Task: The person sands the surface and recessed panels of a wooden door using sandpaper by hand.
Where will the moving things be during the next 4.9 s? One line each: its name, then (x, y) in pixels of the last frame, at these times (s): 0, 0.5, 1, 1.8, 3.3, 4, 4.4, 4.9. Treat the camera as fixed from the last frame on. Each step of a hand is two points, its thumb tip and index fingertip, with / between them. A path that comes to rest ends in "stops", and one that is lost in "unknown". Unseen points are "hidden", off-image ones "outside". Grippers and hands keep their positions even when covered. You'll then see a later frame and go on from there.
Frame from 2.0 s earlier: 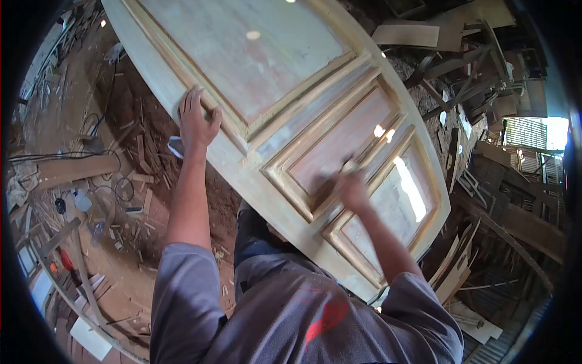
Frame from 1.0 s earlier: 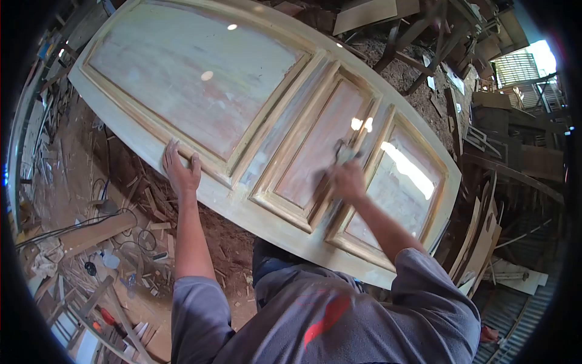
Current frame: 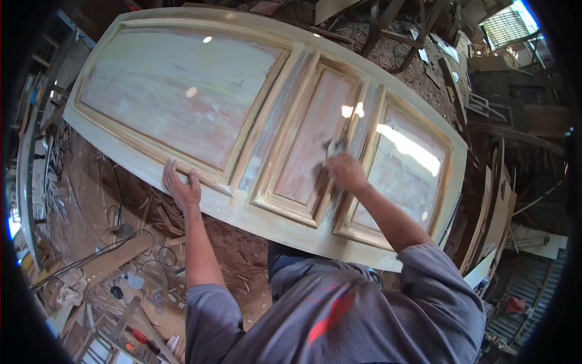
folded piece of sandpaper: (336, 149) (334, 164) (321, 184) (341, 147) (377, 204) (351, 207) (328, 207) (285, 211)
left hand: (193, 169)/(174, 160) (192, 169)/(174, 160) (193, 169)/(175, 161) (192, 169)/(175, 160) (286, 216)/(286, 200) (301, 229)/(309, 212) (279, 214)/(283, 201) (249, 203)/(252, 191)
right hand: (325, 179)/(321, 173) (323, 189)/(320, 184) (320, 209)/(316, 206) (329, 174)/(327, 172) (380, 195)/(382, 189) (346, 209)/(351, 198) (332, 211)/(329, 199) (285, 215)/(282, 210)

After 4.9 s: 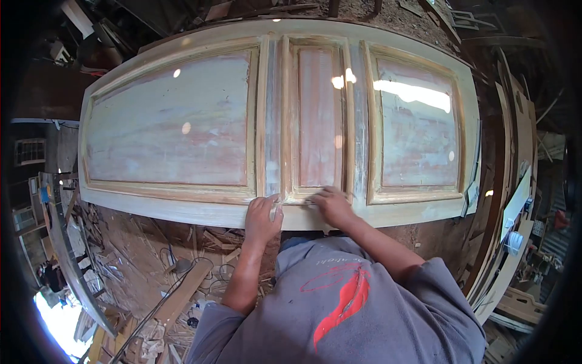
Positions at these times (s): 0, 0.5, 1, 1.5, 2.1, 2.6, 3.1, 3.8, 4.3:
folded piece of sandpaper: (315, 201) (310, 203) (321, 203) (302, 200) (327, 207) (329, 206) (307, 204) (316, 210) (291, 208)
left hand: (279, 208)/(277, 196) (273, 213)/(271, 203) (267, 220)/(263, 212) (275, 234)/(270, 227) (286, 263)/(279, 256) (298, 272)/(292, 266) (300, 288)/(293, 282) (265, 275)/(259, 268) (246, 261)/(242, 253)
right hand: (316, 205)/(312, 201) (318, 217)/(299, 201) (314, 232)/(305, 207) (292, 232)/(283, 206) (316, 236)/(310, 210) (317, 237)/(310, 211) (293, 235)/(287, 209) (297, 237)/(296, 209) (270, 233)/(272, 207)

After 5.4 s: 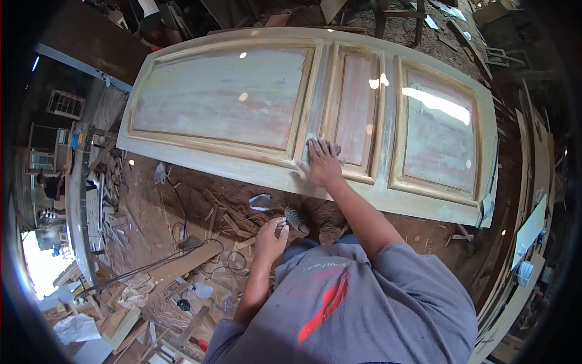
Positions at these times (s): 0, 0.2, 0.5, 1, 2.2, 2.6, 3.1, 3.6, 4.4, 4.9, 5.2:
folded piece of sandpaper: (325, 147) (325, 164) (326, 162) (321, 148) (339, 49) (326, 121) (323, 143) (294, 184) (321, 188) (314, 178) (336, 183)
left hand: (287, 228)/(283, 220) (283, 228)/(279, 220) (277, 221)/(274, 214) (259, 211)/(257, 204) (282, 166)/(277, 164) (280, 165)/(276, 161) (261, 182)/(259, 175) (285, 187)/(287, 171) (316, 183)/(315, 178) (315, 178)/(318, 170) (343, 181)/(356, 160)
right hand: (297, 165)/(312, 141) (298, 186)/(311, 158) (298, 185)/(311, 155) (296, 171)/(313, 140) (315, 58)/(329, 46) (296, 138)/(313, 116) (303, 160)/(307, 140) (295, 190)/(298, 182) (318, 190)/(323, 174) (424, 184)/(439, 190) (424, 183)/(440, 192)

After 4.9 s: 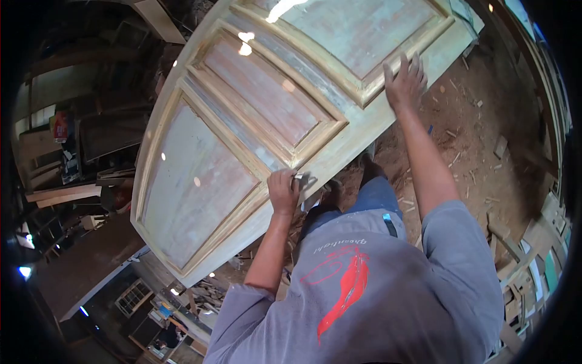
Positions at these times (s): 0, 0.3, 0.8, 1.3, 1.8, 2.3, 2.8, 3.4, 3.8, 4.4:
folded piece of sandpaper: (297, 179) (317, 161) (337, 141) (344, 135) (347, 132) (355, 125) (353, 126) (332, 148) (353, 129) (337, 145)
left hand: (298, 177)/(293, 171) (322, 151)/(308, 125) (340, 135)/(325, 106) (343, 130)/(329, 103) (348, 126)/(334, 97) (356, 117)/(342, 89) (354, 120)/(338, 92) (335, 140)/(317, 115) (353, 122)/(336, 94) (339, 139)/(322, 111)
right hand: (386, 64)/(406, 52) (385, 63)/(409, 53) (388, 64)/(411, 54) (390, 65)/(412, 54) (391, 66)/(412, 54) (389, 65)/(411, 54) (389, 63)/(413, 51) (388, 63)/(414, 52) (389, 63)/(416, 56) (392, 62)/(423, 55)

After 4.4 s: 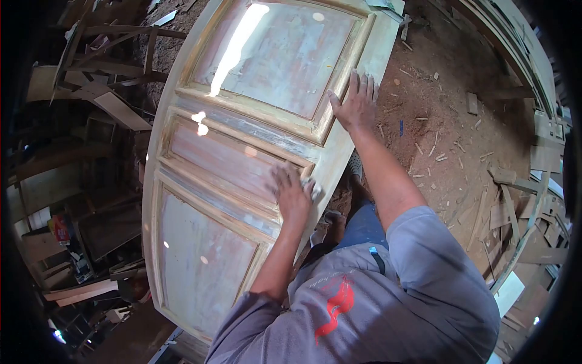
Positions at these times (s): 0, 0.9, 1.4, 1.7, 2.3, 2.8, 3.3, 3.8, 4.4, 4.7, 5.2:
folded piece of sandpaper: (312, 188) (319, 163) (311, 177) (312, 180) (316, 153) (312, 157) (315, 167) (318, 177) (316, 179) (320, 171) (313, 185)
left hand: (312, 182)/(287, 164) (320, 160)/(295, 140) (311, 171)/(283, 156) (312, 171)/(283, 154) (311, 146)/(284, 133) (306, 152)/(282, 138) unknown

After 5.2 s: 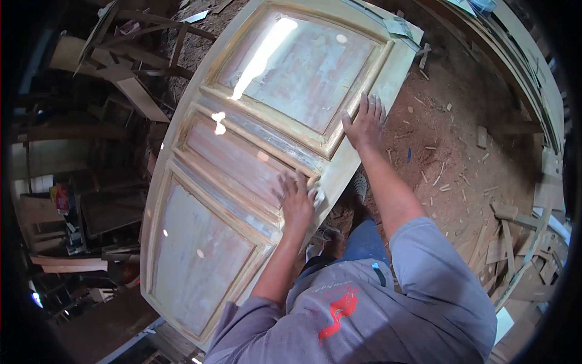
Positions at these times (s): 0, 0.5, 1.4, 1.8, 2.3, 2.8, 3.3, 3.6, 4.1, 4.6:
folded piece of sandpaper: (316, 196) (317, 196) (315, 197) (325, 180) (323, 183) (312, 203) (303, 216) (307, 208) stops
left hand: (315, 190)/(298, 170) (314, 191)/(297, 171) (314, 192)/(297, 173) (323, 175)/(303, 154) (322, 178)/(303, 157) (311, 197)/(292, 178) (301, 211)/(282, 193) (304, 206)/(286, 188) stops

